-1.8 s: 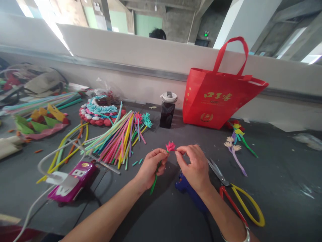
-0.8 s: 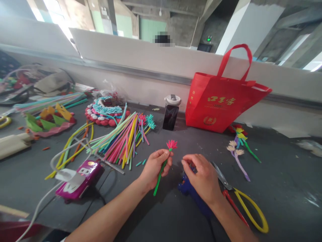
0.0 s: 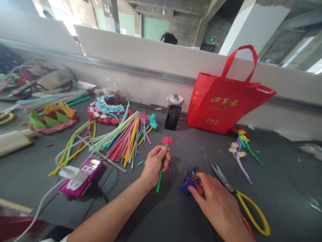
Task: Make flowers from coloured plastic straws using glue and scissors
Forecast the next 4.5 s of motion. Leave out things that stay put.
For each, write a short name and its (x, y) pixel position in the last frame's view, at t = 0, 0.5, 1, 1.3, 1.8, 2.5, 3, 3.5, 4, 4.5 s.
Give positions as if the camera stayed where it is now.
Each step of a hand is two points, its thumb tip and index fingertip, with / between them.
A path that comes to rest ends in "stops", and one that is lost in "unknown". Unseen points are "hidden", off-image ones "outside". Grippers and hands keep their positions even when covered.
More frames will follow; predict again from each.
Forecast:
pink flower with green stem: (164, 159) (165, 160) (168, 163) (168, 164) (169, 165) (169, 165) (169, 165) (169, 164) (166, 163) (159, 154)
blue hot glue gun: (192, 186) (200, 188) (203, 169) (203, 169) (201, 171) (199, 170) (199, 170) (200, 170) (209, 176) (191, 190)
left hand: (170, 147)/(169, 151) (172, 149)/(171, 153) (174, 152)/(174, 156) (176, 153)/(175, 157) (176, 153)/(176, 158) (176, 153)/(176, 158) (176, 153)/(176, 158) (176, 153)/(176, 158) (174, 152)/(174, 156) (165, 144)/(165, 146)
right hand: (190, 184)/(195, 178) (203, 196)/(200, 185) (204, 176)/(191, 172) (205, 177)/(191, 174) (202, 180)/(192, 176) (200, 181)/(192, 176) (200, 180)/(192, 179) (201, 179)/(193, 178) (204, 190)/(199, 177) (193, 195)/(196, 190)

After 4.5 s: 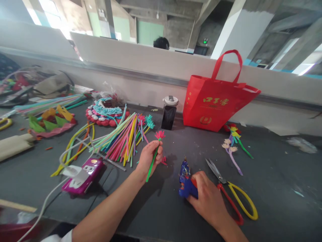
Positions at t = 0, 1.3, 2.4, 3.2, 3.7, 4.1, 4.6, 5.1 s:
pink flower with green stem: (155, 152) (160, 158) (165, 162) stops
blue hot glue gun: (187, 184) (186, 190) stops
small pink straw petal: hidden (171, 157) (177, 149) hidden hidden hidden hidden hidden
left hand: (161, 142)/(161, 144) (166, 147)/(166, 151) (172, 152)/(171, 156) (173, 154)/(171, 156) (174, 154)/(172, 156) (171, 152)/(170, 155) (174, 153)/(172, 157) (171, 150)/(170, 154)
right hand: (189, 188)/(191, 184) (175, 160)/(173, 162) (180, 151)/(179, 147) (179, 152)/(179, 148) (180, 152)/(179, 149) (180, 152)/(179, 147) (178, 152)/(177, 153) (192, 146)/(192, 149)

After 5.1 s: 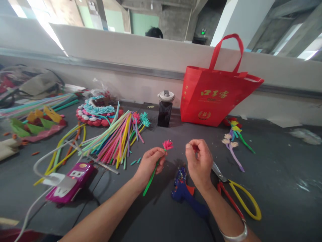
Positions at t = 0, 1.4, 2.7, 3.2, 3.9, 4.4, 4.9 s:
pink flower with green stem: (158, 163) (159, 164) (159, 164) (159, 162) (161, 160) (161, 160) (154, 153)
left hand: (166, 151)/(165, 155) (167, 153)/(167, 157) (168, 154)/(167, 157) (168, 151)/(166, 155) (167, 150)/(169, 154) (166, 152)/(165, 154) (159, 145)/(155, 148)
right hand: (189, 145)/(188, 149) (175, 152)/(174, 153) (175, 151)/(173, 153) (176, 150)/(174, 149) (177, 150)/(175, 149) (176, 150)/(173, 150) (171, 153)/(168, 154)

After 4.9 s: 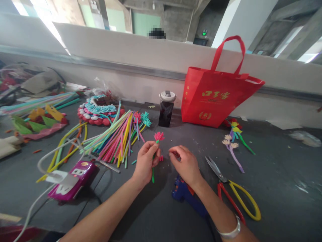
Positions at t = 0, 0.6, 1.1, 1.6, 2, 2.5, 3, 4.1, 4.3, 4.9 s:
pink flower with green stem: (155, 153) (155, 154) (158, 155) (161, 158) (163, 159) stops
small pink straw petal: (162, 159) (163, 157) (164, 157) (172, 147) (173, 148) (173, 148) hidden hidden hidden hidden
left hand: (160, 144)/(157, 148) (160, 144)/(157, 148) (163, 146)/(160, 150) (168, 150)/(164, 153) (170, 151)/(166, 154) (170, 152)/(167, 155) (170, 153)/(168, 155) (170, 153)/(168, 156) (171, 153)/(169, 156) (169, 152)/(166, 154)
right hand: (172, 153)/(169, 154) (167, 157)/(165, 159) (168, 157)/(164, 158) (178, 148)/(177, 143) (177, 149)/(176, 145) (177, 149)/(176, 148) (177, 149)/(175, 149) (175, 150)/(174, 144) (176, 150)/(175, 146) (176, 149)/(172, 143)

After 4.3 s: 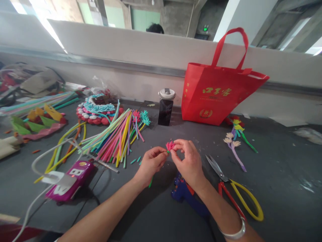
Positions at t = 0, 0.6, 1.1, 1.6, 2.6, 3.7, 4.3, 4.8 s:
left hand: (170, 153)/(168, 155) (168, 151)/(165, 153) (168, 153)/(167, 155) (170, 153)/(168, 156) (168, 151)/(168, 155) (165, 148)/(166, 151) (162, 146)/(164, 150) (162, 146)/(163, 149)
right hand: (174, 149)/(173, 145) (174, 148)/(171, 142) (173, 148)/(171, 148) (173, 149)/(173, 151) (177, 147)/(173, 144) (181, 146)/(177, 144) (190, 190)/(192, 181) (193, 197)/(192, 187)

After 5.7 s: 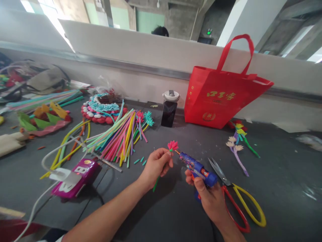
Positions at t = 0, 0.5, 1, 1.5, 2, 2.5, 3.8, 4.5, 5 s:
pink flower with green stem: (166, 161) (167, 163) (167, 163) (167, 163) (167, 163) (164, 160) (164, 161) (164, 160) (155, 151)
blue hot glue gun: (198, 172) (196, 173) (196, 172) (195, 172) (195, 173) (192, 186) (193, 199) stops
left hand: (173, 152)/(171, 157) (175, 153)/(173, 158) (175, 153)/(174, 158) (175, 153)/(174, 158) (174, 154)/(174, 158) (170, 150)/(170, 154) (173, 151)/(171, 157) (171, 149)/(170, 154) (158, 141)/(159, 144)
right hand: (193, 178)/(187, 175) (191, 178)/(185, 176) (191, 177)/(184, 177) (191, 178)/(185, 179) (190, 178)/(185, 177) (194, 190)/(196, 187) (187, 162)/(185, 158) outside (169, 160)/(166, 159)

